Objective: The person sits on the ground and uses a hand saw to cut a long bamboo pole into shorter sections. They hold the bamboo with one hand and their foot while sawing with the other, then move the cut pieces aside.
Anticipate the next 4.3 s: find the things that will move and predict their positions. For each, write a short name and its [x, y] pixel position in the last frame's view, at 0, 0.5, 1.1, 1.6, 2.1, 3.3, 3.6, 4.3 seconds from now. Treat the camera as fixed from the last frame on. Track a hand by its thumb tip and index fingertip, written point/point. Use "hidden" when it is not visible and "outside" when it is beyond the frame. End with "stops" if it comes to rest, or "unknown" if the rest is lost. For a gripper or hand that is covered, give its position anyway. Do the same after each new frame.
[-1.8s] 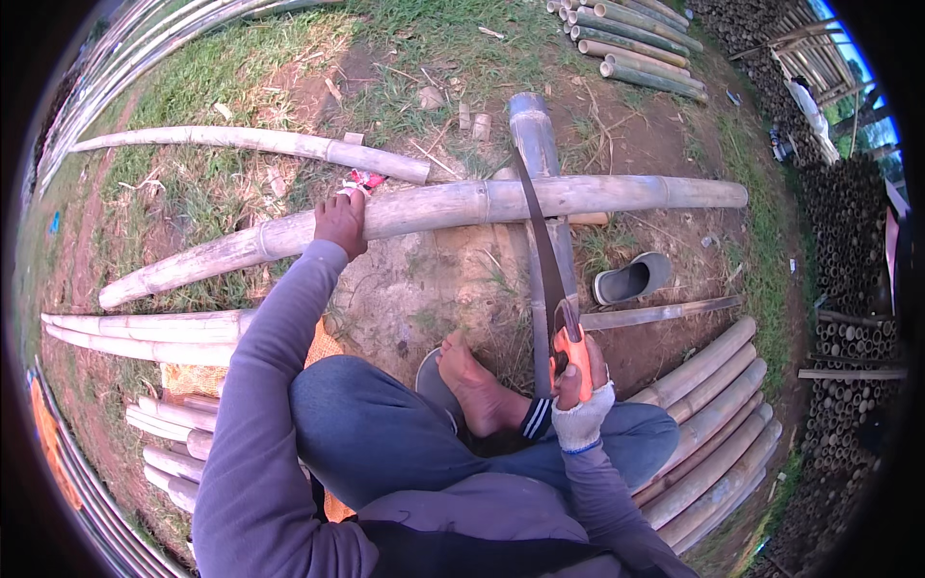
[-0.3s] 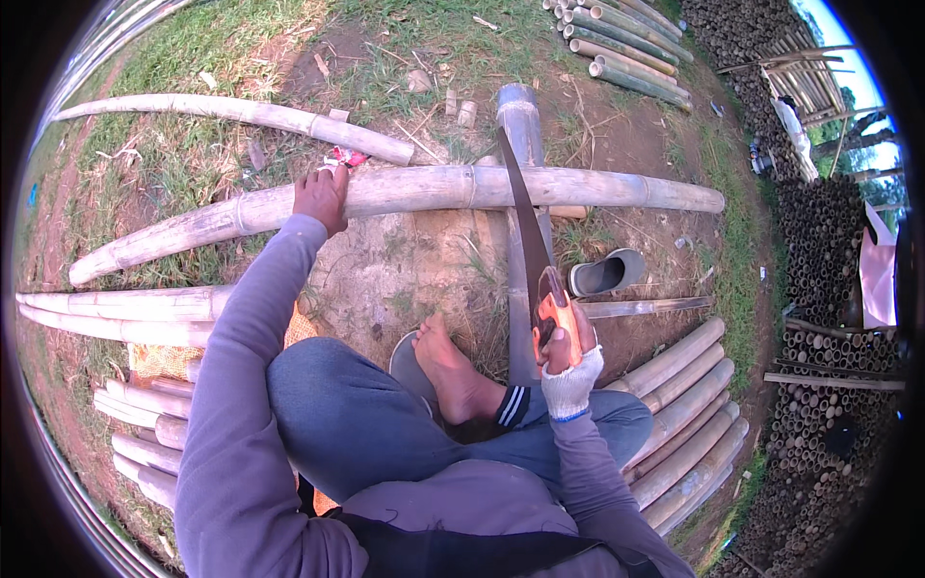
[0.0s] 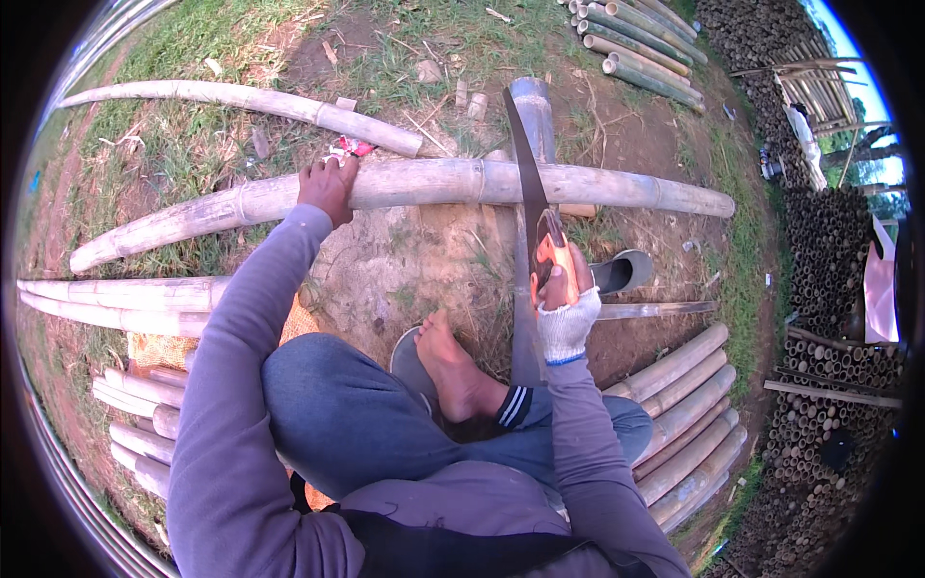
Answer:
hand saw with orange handle: [536, 202] [539, 256] [539, 236] [540, 271] [544, 286] [537, 226] [531, 187] [535, 173]
right hand: [561, 267]/[572, 243] [562, 337]/[569, 310] [561, 313]/[568, 289] [560, 348]/[571, 319] [562, 370]/[576, 335] [558, 301]/[571, 276] [532, 259]/[549, 247] [541, 229]/[552, 230]

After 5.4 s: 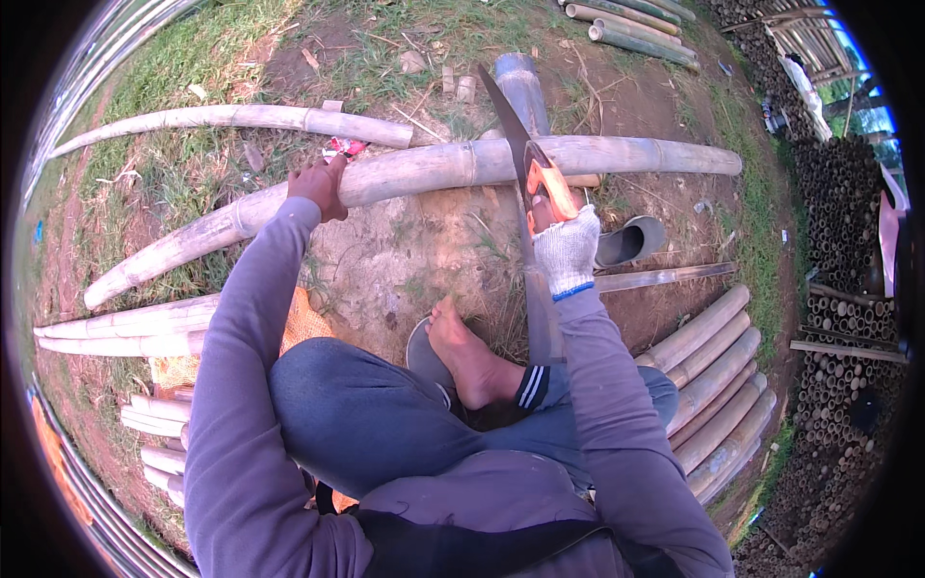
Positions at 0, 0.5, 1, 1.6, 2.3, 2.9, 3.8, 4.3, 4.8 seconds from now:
hand saw with orange handle: [523, 147] [525, 150] [530, 169] [524, 145] [525, 185] [532, 218] [521, 151] [520, 153] [523, 164]
right hand: [536, 204]/[546, 210] [540, 205]/[548, 208] [545, 239]/[555, 236] [541, 192]/[551, 193] [543, 257]/[551, 260] [549, 303]/[556, 301] [533, 206]/[542, 211] [530, 210]/[540, 209] [534, 231]/[540, 227]

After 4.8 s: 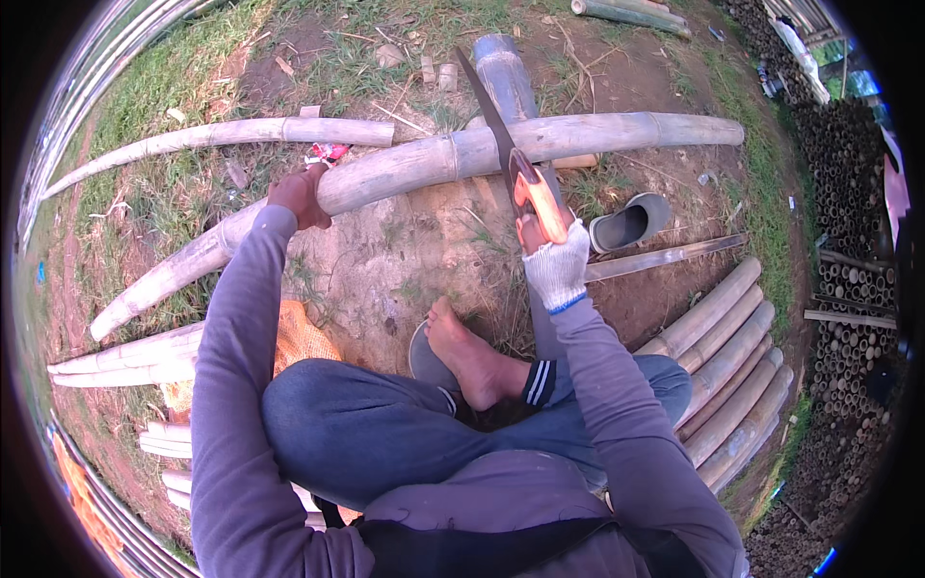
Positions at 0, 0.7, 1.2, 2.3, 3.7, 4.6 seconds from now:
long thick bamboo pole: [383, 173] [381, 178] [366, 176] [354, 174] stops
left hand: [326, 226]/[327, 174] [325, 228]/[321, 176] [329, 241]/[302, 190] [353, 351]/[332, 300] [355, 347]/[338, 297] [353, 352]/[331, 301]
right hand: [527, 220]/[534, 216] [514, 207]/[535, 198] [570, 304]/[580, 290] [547, 285]/[555, 277] [551, 286]/[558, 278] [541, 292]/[549, 284]

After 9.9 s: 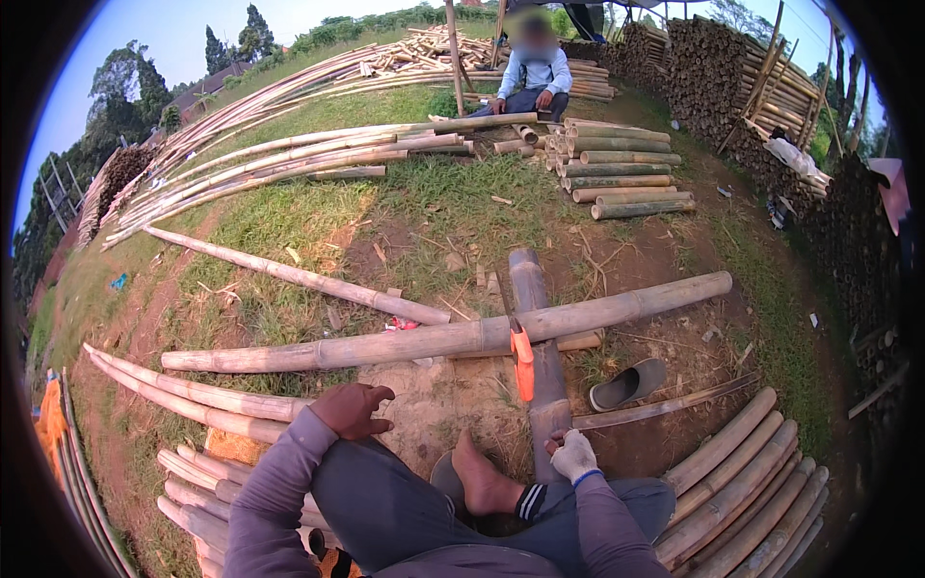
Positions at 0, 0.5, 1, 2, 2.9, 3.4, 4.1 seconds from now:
left hand: [392, 430]/[389, 399] [391, 430]/[388, 400] [389, 431]/[387, 401] [411, 425]/[411, 391] [414, 427]/[413, 392] [407, 427]/[404, 393] [401, 425]/[396, 393]

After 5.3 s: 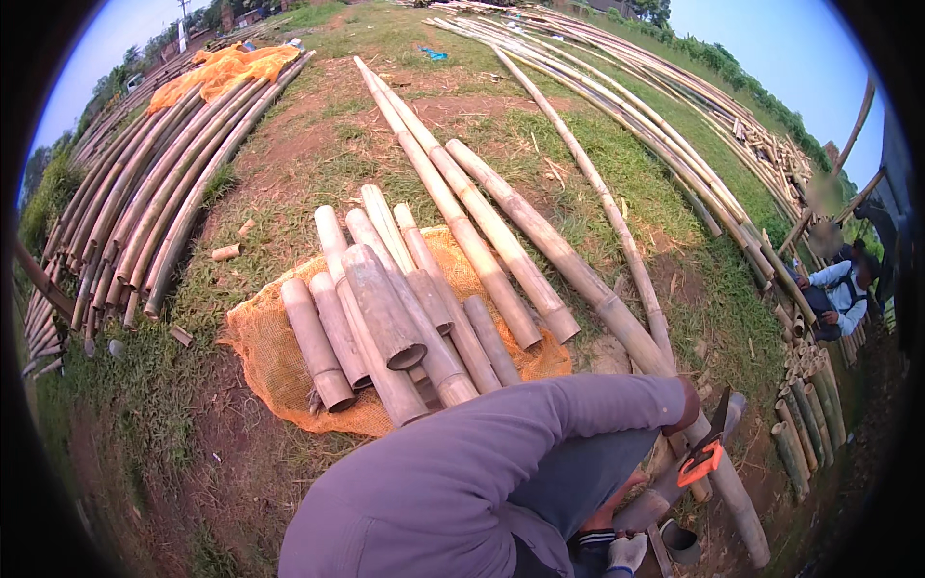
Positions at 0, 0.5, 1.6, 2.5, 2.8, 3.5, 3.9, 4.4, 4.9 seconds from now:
hand saw with orange handle: [711, 438] [711, 438] [711, 438] [718, 428] [721, 431] [724, 424] [699, 464] [691, 479] [712, 433]
long thick bamboo pole: [610, 311] [610, 311] [610, 311] [662, 375] stops
left hand: [660, 427]/[665, 421] [665, 428]/[671, 418] [612, 361]/[624, 331] [624, 366]/[640, 338] stops
right hand: [620, 534]/[629, 535] [620, 549]/[632, 554] [629, 513]/[645, 513] [700, 448]/[696, 456] [704, 455]/[702, 459] [710, 446]/[709, 458] [672, 510]/[669, 516] [656, 521]/[654, 527] [691, 456]/[696, 454]

